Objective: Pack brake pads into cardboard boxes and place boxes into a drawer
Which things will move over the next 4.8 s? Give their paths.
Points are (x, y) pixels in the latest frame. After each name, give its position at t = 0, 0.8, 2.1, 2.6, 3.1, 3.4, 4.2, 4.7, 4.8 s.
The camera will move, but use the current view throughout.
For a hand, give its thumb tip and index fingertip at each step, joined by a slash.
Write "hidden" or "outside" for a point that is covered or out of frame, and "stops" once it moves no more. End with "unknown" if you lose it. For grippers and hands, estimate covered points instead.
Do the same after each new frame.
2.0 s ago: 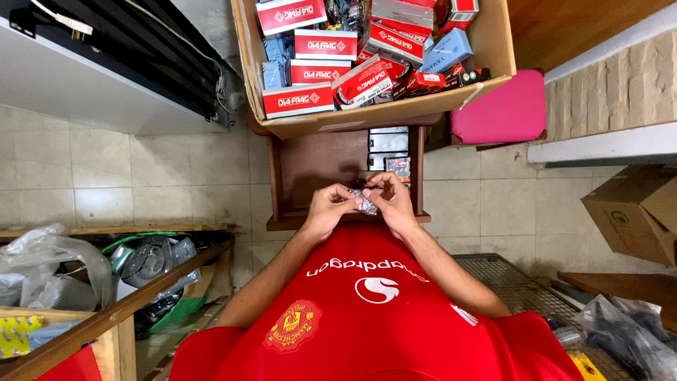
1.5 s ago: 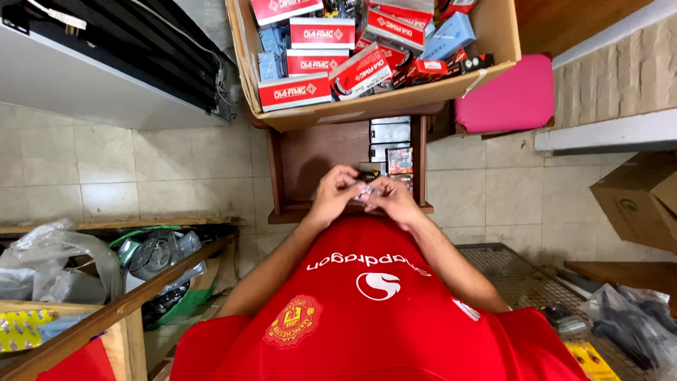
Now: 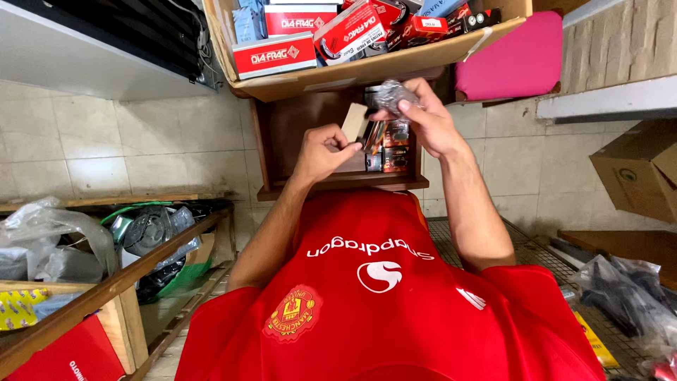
brake pads in clear plastic bag: (391, 98) (373, 163) (370, 171) (334, 170) hidden hidden hidden hidden hidden
small black and orange brake pad box: (366, 131) (354, 199) (340, 209) (309, 207) (284, 197) (298, 197) (327, 199) (335, 191) (333, 192)
left hand: (358, 148)/(347, 147) (352, 171)/(358, 180) (353, 188)/(347, 170) (315, 195)/(309, 173) (286, 185)/(275, 152) (298, 182)/(290, 181) (327, 179)/(317, 178) (335, 181)/(321, 160) (336, 188)/(321, 162)
right hand: (400, 104)/(400, 95) (370, 169)/(365, 155) (374, 177)/(371, 161) (330, 173)/(339, 156) (296, 181)/(299, 160) (316, 172)/(326, 180) (333, 184)/(324, 183) (351, 167)/(347, 155) (348, 171)/(346, 158)

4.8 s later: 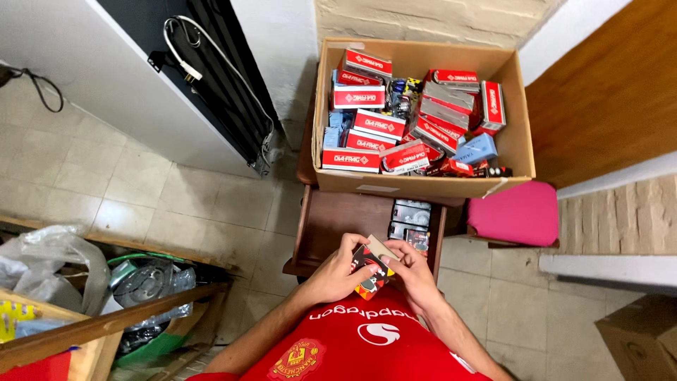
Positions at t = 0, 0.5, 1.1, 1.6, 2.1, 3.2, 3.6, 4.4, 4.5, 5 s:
small black and orange brake pad box: (370, 271) (383, 267) (377, 269) (378, 271) (392, 254) (398, 236) (395, 247) stops
red and orange brake pad box: (457, 168) (457, 168) (457, 168) (457, 168) (457, 168) (457, 168) (457, 168) (464, 167) (455, 179) (429, 193)
left hand: (373, 268)/(364, 245) (392, 277)/(388, 229) (379, 297)/(384, 248) (371, 287)/(375, 260) (376, 287)/(373, 261) (361, 285)/(365, 273) (362, 286)/(363, 270) (416, 220)/(418, 209) (417, 188)/(419, 168) (410, 180)/(420, 164)
right hand: (383, 258)/(382, 248) (395, 247)/(394, 242) (378, 282)/(384, 251) (376, 289)/(383, 262) (388, 272)/(395, 243) (395, 245)/(400, 229) (467, 180)/(465, 174) (469, 173)/(476, 162) (463, 183)/(467, 173) (471, 196)/(449, 199)

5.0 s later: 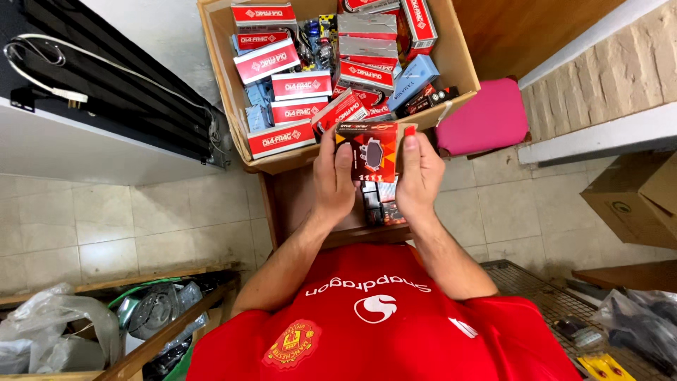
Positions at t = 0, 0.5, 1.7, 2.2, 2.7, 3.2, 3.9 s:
red and orange brake pad box: (369, 152) (369, 162) (346, 170) (352, 164) (356, 163) (340, 159) (336, 156)
brake pads in clear plastic bag: hidden hidden hidden hidden (377, 136) (400, 135) (382, 125)
left hand: (342, 147)/(350, 123) (340, 149)/(360, 134) (333, 163)/(345, 141) (345, 158)/(351, 133) (351, 154)/(356, 134) (345, 152)/(340, 134) (342, 147)/(336, 129)
right hand: (415, 139)/(394, 148) (406, 155)/(417, 137) (353, 188)/(358, 141) (374, 172)/(378, 156) (379, 155)/(382, 156) (423, 116)/(423, 112) (377, 142)/(387, 105)

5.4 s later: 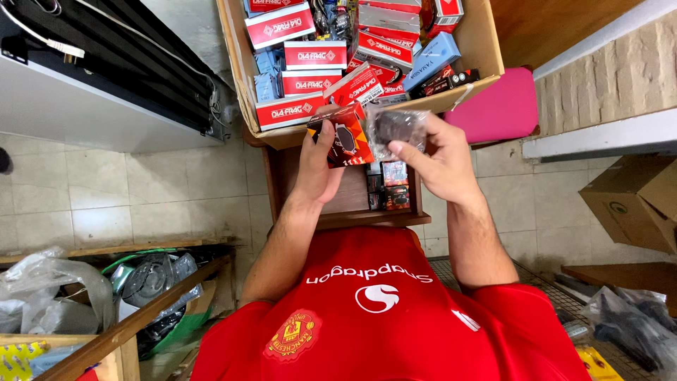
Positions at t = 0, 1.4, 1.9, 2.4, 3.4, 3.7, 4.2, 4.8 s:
red and orange brake pad box: (343, 135) (361, 148) (364, 154) (369, 152) (393, 143) (408, 152) (389, 197) (389, 194)
left hand: (326, 122)/(337, 105) (334, 122)/(380, 118) (351, 124)/(375, 136) (352, 122)/(363, 134) (384, 157)/(383, 138) (392, 180)/(391, 165) (338, 233)/(355, 222) (338, 231)/(347, 220)
right hand: (393, 144)/(395, 137) (364, 182)/(364, 150) (367, 175)/(371, 128) (385, 156)/(390, 123) (379, 169)/(412, 125) (404, 176)/(420, 133) (394, 220)/(397, 188) (397, 212)/(392, 179)

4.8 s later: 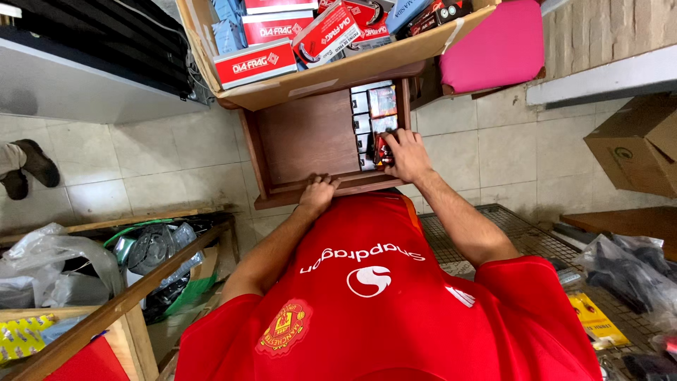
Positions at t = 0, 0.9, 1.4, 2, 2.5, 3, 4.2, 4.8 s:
red and orange brake pad box: (383, 151) (387, 165) (391, 160) (390, 145) stops
black and red brake pad box: (453, 11) (453, 11) (453, 11) (432, 8) (426, 7) outside (405, 101) (396, 103)
left hand: (330, 193)/(340, 182) (332, 202)/(342, 192) (330, 197)/(339, 190) (329, 183)/(340, 176) (324, 189)/(340, 172) (326, 182)/(342, 167) (391, 113)/(382, 86) (376, 117)/(365, 97)
right hand: (389, 171)/(383, 135) (383, 178)/(377, 176) (382, 181)/(371, 178) (437, 14)/outside (424, 4)/outside outside (421, 117)/(441, 92) (409, 114)/(429, 88)

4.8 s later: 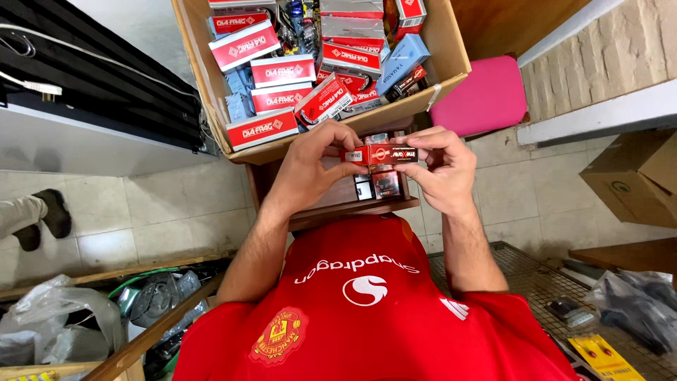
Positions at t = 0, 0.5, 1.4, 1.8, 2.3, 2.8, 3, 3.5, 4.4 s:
black and red brake pad box: (381, 156) (382, 167) (356, 154) (354, 162) (355, 163) (347, 159) (345, 159) (352, 154) (343, 171)
left hand: (363, 170)/(351, 152) (364, 186)/(348, 166) (339, 139)/(344, 117) (340, 150)/(339, 127) (326, 138)/(341, 124) (327, 137)/(347, 125) (328, 138)/(348, 134) (334, 146)/(344, 134) (337, 151)/(349, 139)
right hand: (395, 164)/(411, 142) (396, 174)/(411, 152) (378, 159)/(383, 130) (375, 174)/(378, 143) (387, 165)/(379, 140) (376, 153)/(382, 135) (364, 153)/(365, 144) (336, 169)/(359, 139) (343, 163)/(343, 145)

